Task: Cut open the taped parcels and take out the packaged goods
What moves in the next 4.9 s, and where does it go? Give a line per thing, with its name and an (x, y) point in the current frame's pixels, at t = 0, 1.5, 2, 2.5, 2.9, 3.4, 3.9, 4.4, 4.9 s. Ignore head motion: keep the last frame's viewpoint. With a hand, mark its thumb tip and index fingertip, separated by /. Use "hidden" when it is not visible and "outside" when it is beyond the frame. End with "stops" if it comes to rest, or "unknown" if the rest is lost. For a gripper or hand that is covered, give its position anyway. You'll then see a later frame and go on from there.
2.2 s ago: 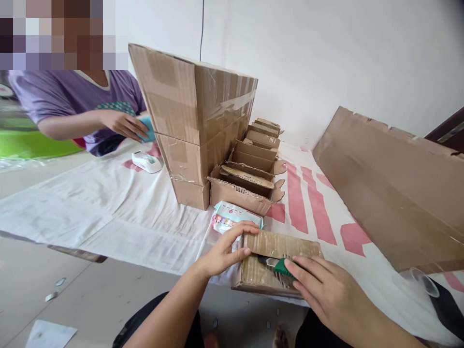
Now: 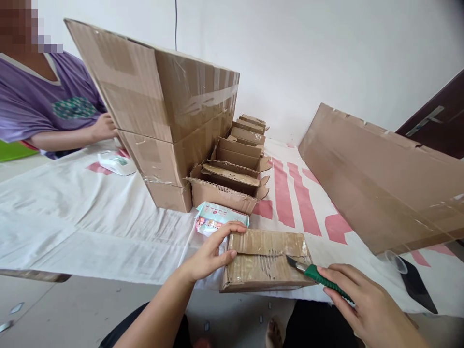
green utility knife: (318, 276) (305, 275) (317, 277) (322, 281) (326, 283) (337, 270) (327, 262) (343, 273) (343, 273)
right hand: (332, 287)/(318, 269) (318, 288)/(305, 269) (327, 289)/(316, 272) (333, 292)/(321, 274) (336, 294)/(325, 275) (339, 273)/(332, 263) (327, 250)/(324, 243) (305, 250)/(296, 252) (330, 281)/(324, 278)

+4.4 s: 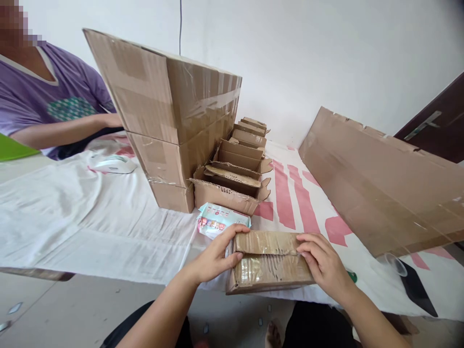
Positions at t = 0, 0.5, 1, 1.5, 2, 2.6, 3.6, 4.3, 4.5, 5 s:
small taped cardboard box with printed marks: (271, 259) (275, 263) (275, 262) (276, 262) (273, 264) (273, 263) (281, 288) (280, 283) stops
left hand: (243, 252)/(248, 231) (242, 250)/(248, 231) (242, 249)/(249, 231) (242, 249)/(248, 231) (245, 248)/(250, 230) (243, 249)/(248, 229) (263, 312)/(263, 241) (258, 299)/(248, 221) (259, 298)/(246, 219) (258, 286)/(254, 227)
right hand: (306, 250)/(297, 252) (330, 281)/(324, 278) (334, 328)/(343, 334) (338, 324)/(340, 315) (312, 294)/(306, 284) (313, 274)/(311, 282) (342, 324)/(339, 321) (295, 274)/(287, 248) (291, 277)/(281, 246) (293, 271)/(289, 253)

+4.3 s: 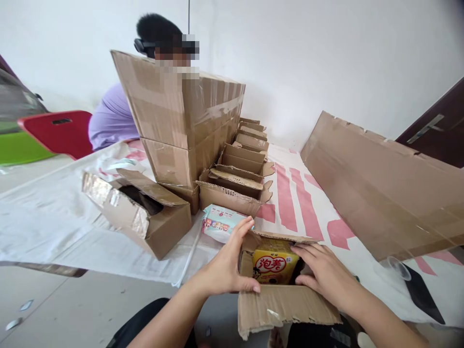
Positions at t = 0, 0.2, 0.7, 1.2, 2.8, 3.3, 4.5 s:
small taped cardboard box with printed marks: (283, 282) (283, 280) (283, 279) (293, 282) (252, 281) (231, 241) hidden
yellow snack box: (274, 267) (275, 267) (281, 266) (324, 242) hidden (252, 300) (254, 240)
left hand: (262, 297)/(252, 222) (262, 295)/(250, 219) (261, 284)/(257, 227) (258, 265)/(251, 213) unknown
right hand: (298, 274)/(289, 249) (294, 278)/(284, 247) (296, 272)/(291, 254) (335, 240)/(341, 226) (310, 341)/(289, 279) (272, 310)/(256, 269) (265, 234)/(263, 225)

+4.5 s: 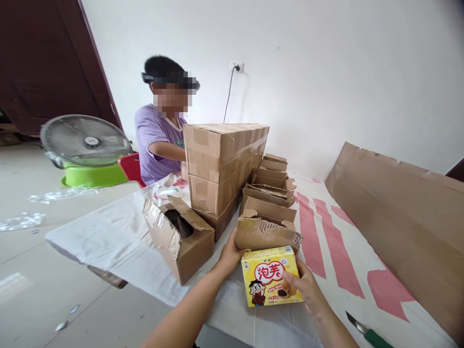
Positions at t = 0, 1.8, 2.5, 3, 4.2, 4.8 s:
green utility knife: (373, 337) (373, 337) (373, 337) (373, 337) (372, 337) (294, 271)
yellow snack box: (272, 277) (250, 225) stops
plain taped cardboard box: (181, 238) (181, 238) (169, 231) (193, 237) (300, 299) (297, 302)

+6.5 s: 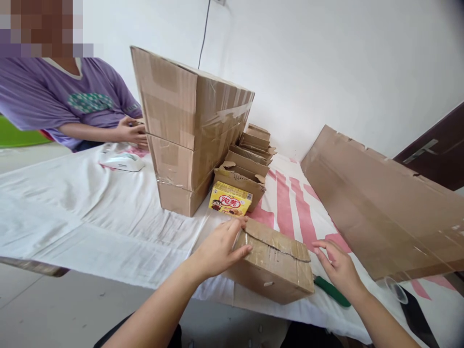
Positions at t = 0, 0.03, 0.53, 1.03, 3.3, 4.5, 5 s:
left hand: (248, 245)/(247, 232) (248, 245)/(247, 232) (248, 246)/(247, 234) (249, 245)/(247, 235) (251, 282)/(259, 228) (252, 280)/(259, 222) (260, 263)/(261, 252)
right hand: (315, 250)/(310, 248) (311, 250)/(306, 248) (287, 248)/(284, 254) (302, 248)/(302, 253) unknown

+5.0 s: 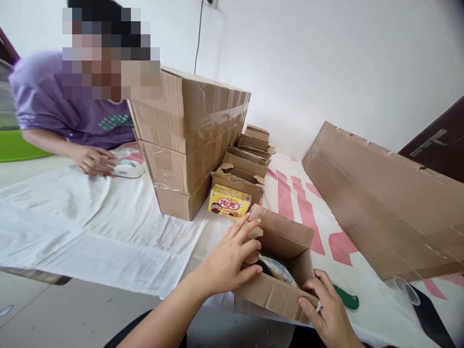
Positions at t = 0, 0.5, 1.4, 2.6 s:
blue printed snack packet: (277, 270) (277, 270) (277, 270) (266, 263)
left hand: (257, 267)/(259, 256) (263, 268)/(256, 257) (249, 248)/(250, 234) (256, 296)/(251, 257)
right hand: (302, 296)/(304, 293) (301, 295)/(304, 293) (302, 296)/(304, 291) (286, 270)/(283, 273)

